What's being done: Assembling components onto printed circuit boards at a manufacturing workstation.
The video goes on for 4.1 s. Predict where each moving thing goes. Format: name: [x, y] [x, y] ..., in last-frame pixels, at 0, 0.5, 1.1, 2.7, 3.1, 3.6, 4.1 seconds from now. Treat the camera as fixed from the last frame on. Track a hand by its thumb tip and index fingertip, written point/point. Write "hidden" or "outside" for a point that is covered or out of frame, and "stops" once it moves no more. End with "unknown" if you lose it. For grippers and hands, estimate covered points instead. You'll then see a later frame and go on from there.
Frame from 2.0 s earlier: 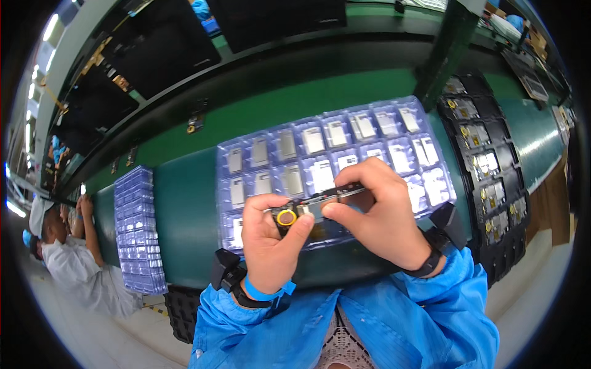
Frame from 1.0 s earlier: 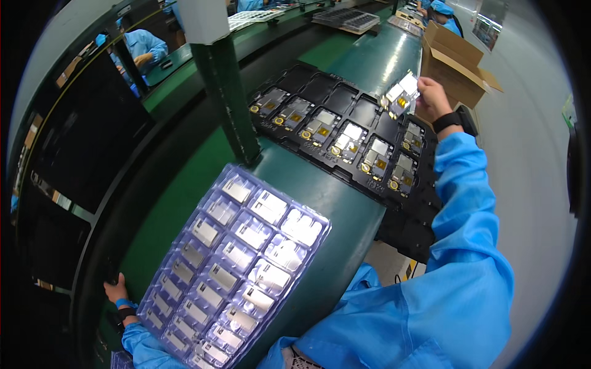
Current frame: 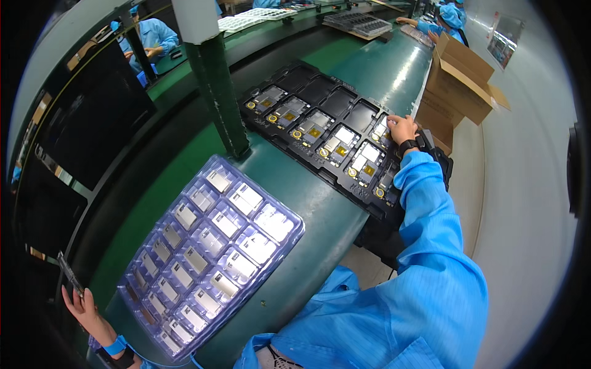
circuit board with yellow ring: [71, 275] [170, 314] [147, 320] [155, 316] [160, 317] [163, 317] [167, 314]
silver metal shield cover: hidden hidden hidden [180, 249] [188, 285] [181, 295] [184, 295]
left hand: [82, 290]/[66, 284] [203, 327]/[137, 298] [187, 321]/[138, 297] [193, 317]/[155, 293] [188, 315]/[158, 295] [192, 312]/[161, 294] [196, 311]/[165, 293]
right hand: [391, 122]/[392, 117] [240, 273]/[227, 239] [223, 176]/[228, 162] [192, 244]/[189, 246] [187, 280]/[180, 271] [186, 286]/[183, 278] [186, 287]/[184, 281]

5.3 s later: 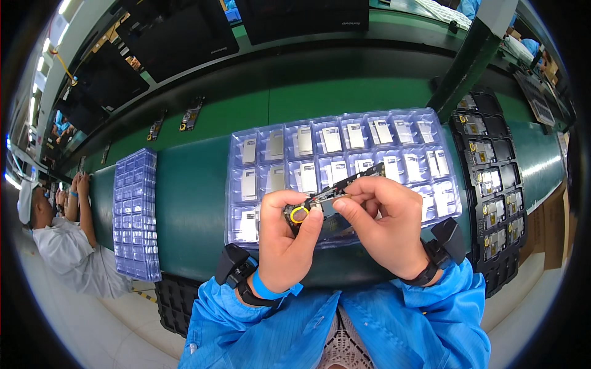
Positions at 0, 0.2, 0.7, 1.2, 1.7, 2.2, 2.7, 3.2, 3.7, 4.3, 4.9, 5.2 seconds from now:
circuit board with yellow ring: [332, 196] [332, 202] [333, 205] [333, 204] [332, 204] [328, 205] [324, 203] [485, 135] [515, 178] [503, 178] [511, 174] [511, 174]
circuit board with yellow ring: [192, 114] [192, 114] [192, 114] [192, 114] [192, 114] [192, 114] [192, 114] [192, 114] [231, 101] [199, 95] [268, 122] [313, 170]
silver metal shield cover: [331, 204] [328, 208] [328, 209] [330, 209] [328, 209] [327, 209] [322, 206] [488, 121] [514, 173] [502, 175] hidden hidden
left hand: [319, 214]/[300, 196] [317, 215]/[301, 199] [319, 215]/[305, 200] [319, 213]/[305, 197] [318, 211]/[304, 198] [317, 210]/[302, 196] [312, 210]/[296, 192] [220, 110]/[211, 93] [228, 112]/[209, 110] [184, 103]/[180, 100] [220, 171]/[198, 128] [276, 197]/[250, 149]
right hand: [343, 201]/[350, 191] [343, 202]/[353, 195] [345, 203]/[356, 192] [346, 206]/[354, 196] [348, 199]/[359, 190] [340, 199]/[354, 188] [343, 204]/[353, 175] [513, 152]/[510, 135] [530, 170]/[529, 168] [510, 172]/[517, 172] [467, 128]/[469, 120] [380, 139]/[393, 132]

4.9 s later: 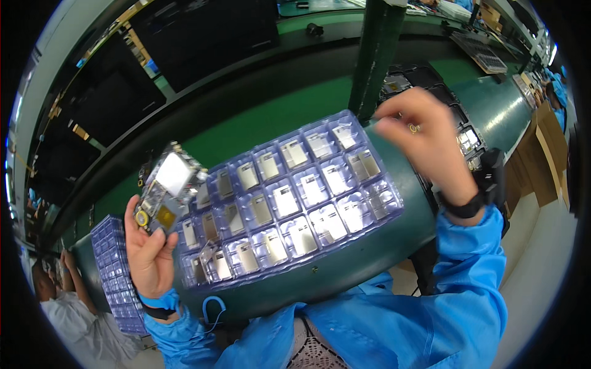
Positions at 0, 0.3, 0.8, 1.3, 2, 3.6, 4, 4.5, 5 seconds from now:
circuit board with yellow ring: [171, 189] [219, 216] [241, 233] [253, 240] [255, 243] [264, 240] [265, 239] [265, 234] [261, 238]
silver metal shield cover: hidden hidden [307, 163] [258, 217] [258, 232] [267, 230] [268, 231] [264, 235] [259, 241]
left hand: [161, 230]/[137, 194] [208, 244]/[180, 205] [235, 256]/[208, 219] [247, 260]/[223, 222] [255, 261]/[227, 224] [258, 256]/[237, 225] [260, 255]/[239, 225] [257, 250]/[239, 229] [250, 250]/[232, 237]
right hand: [390, 122]/[391, 112] [305, 158]/[318, 146] [310, 165]/[311, 160] [279, 217]/[276, 209] [269, 226]/[268, 216] [278, 225]/[277, 219] [279, 225]/[278, 219] [277, 228]/[278, 219] [274, 235]/[281, 223]

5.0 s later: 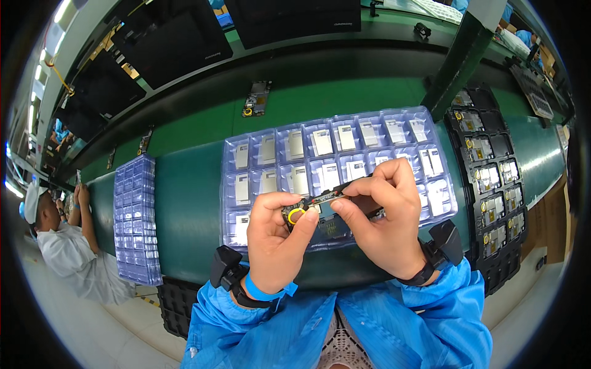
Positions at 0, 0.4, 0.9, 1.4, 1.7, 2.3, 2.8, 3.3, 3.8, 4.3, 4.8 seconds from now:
circuit board with yellow ring: [331, 205] [334, 203] [328, 206] [323, 205] [360, 176] [511, 144] [496, 149] [492, 144] [494, 145] [498, 148] [498, 148]
circuit board with yellow ring: [257, 99] [257, 99] [257, 99] [257, 99] [257, 99] [284, 96] [286, 92] [212, 65] [215, 155] [276, 189] [300, 196]
silver metal shield cover: [325, 208] [326, 208] [322, 210] [320, 206] [352, 169] [509, 139] [495, 144] hidden hidden hidden hidden
left hand: [313, 216]/[297, 198] [313, 216]/[295, 197] [308, 210]/[292, 196] [307, 215]/[289, 194] [275, 163]/[262, 135] [281, 99]/[259, 95] [281, 101]/[271, 98] [190, 70]/[193, 67] [182, 182]/[177, 148] [263, 213]/[235, 167] [291, 220]/[271, 174]
right hand: [341, 205]/[353, 193] [347, 194]/[365, 167] [336, 202]/[349, 188] [333, 203]/[346, 174] [412, 175]/[413, 142] [526, 141]/[526, 140] [506, 145]/[510, 145] [491, 139]/[499, 133] [458, 112]/[461, 104] [369, 180]/[370, 164] [384, 161]/[370, 161]

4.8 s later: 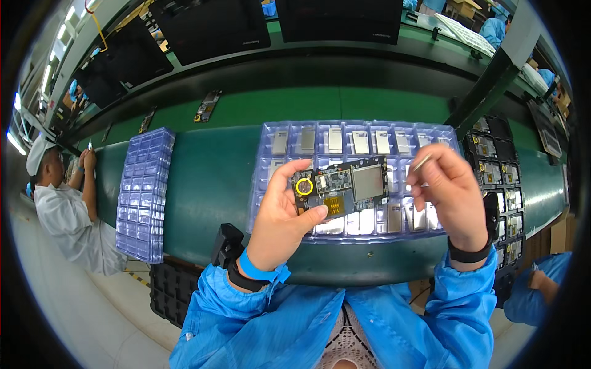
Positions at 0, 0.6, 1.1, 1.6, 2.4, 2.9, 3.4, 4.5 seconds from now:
circuit board with yellow ring: [340, 187] [351, 190] [353, 197] [354, 198] [357, 189] [360, 189] [362, 190] [364, 186]
silver metal shield cover: [422, 163] [366, 182] [354, 190] [354, 190] [354, 194] [356, 193] [357, 194] [363, 189]
left hand: [328, 210]/[313, 162] [342, 210]/[327, 163] [348, 217]/[333, 169] [347, 218]/[336, 171] [342, 200]/[331, 180] [347, 207]/[339, 180] [350, 207]/[338, 180] [351, 208]/[345, 173]
right hand: [425, 165]/[412, 163] [379, 180]/[380, 172] [369, 186]/[370, 179] [368, 186]/[368, 180] [366, 191]/[371, 186] [371, 191]/[374, 185] [372, 190]/[372, 184] [382, 181]/[383, 179]

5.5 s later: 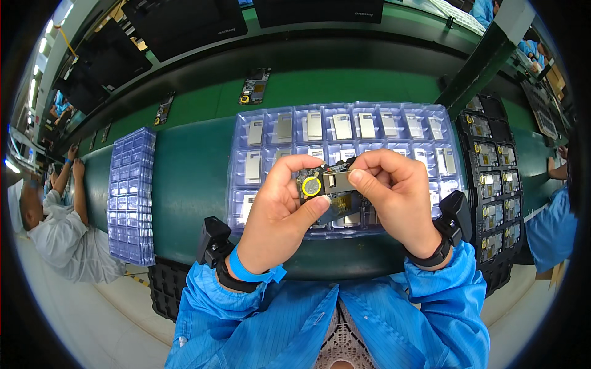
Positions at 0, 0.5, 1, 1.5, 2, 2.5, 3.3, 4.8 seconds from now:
circuit board with yellow ring: [338, 186] [339, 187] [339, 188] [341, 184] [342, 184] [344, 188] [358, 164] [493, 132]
circuit board with yellow ring: [255, 87] [255, 87] [255, 87] [255, 87] [255, 87] [255, 87] [255, 87] [258, 57]
silver metal shield cover: [339, 182] [338, 183] [338, 185] [338, 186] [336, 190] [337, 193] [350, 164] hidden
left hand: [330, 202]/[318, 162] [326, 201]/[318, 166] [327, 203]/[319, 167] [326, 195]/[318, 169] [324, 194]/[314, 172] [322, 196]/[309, 174] [331, 174]/[309, 129] [249, 45]/[249, 45]
right hand: [354, 175]/[354, 171] [355, 176]/[354, 174] [355, 178]/[355, 175] [354, 181]/[358, 176] [353, 184]/[369, 181] [350, 190]/[364, 166] [385, 172]/[396, 136] [497, 127]/[506, 130]

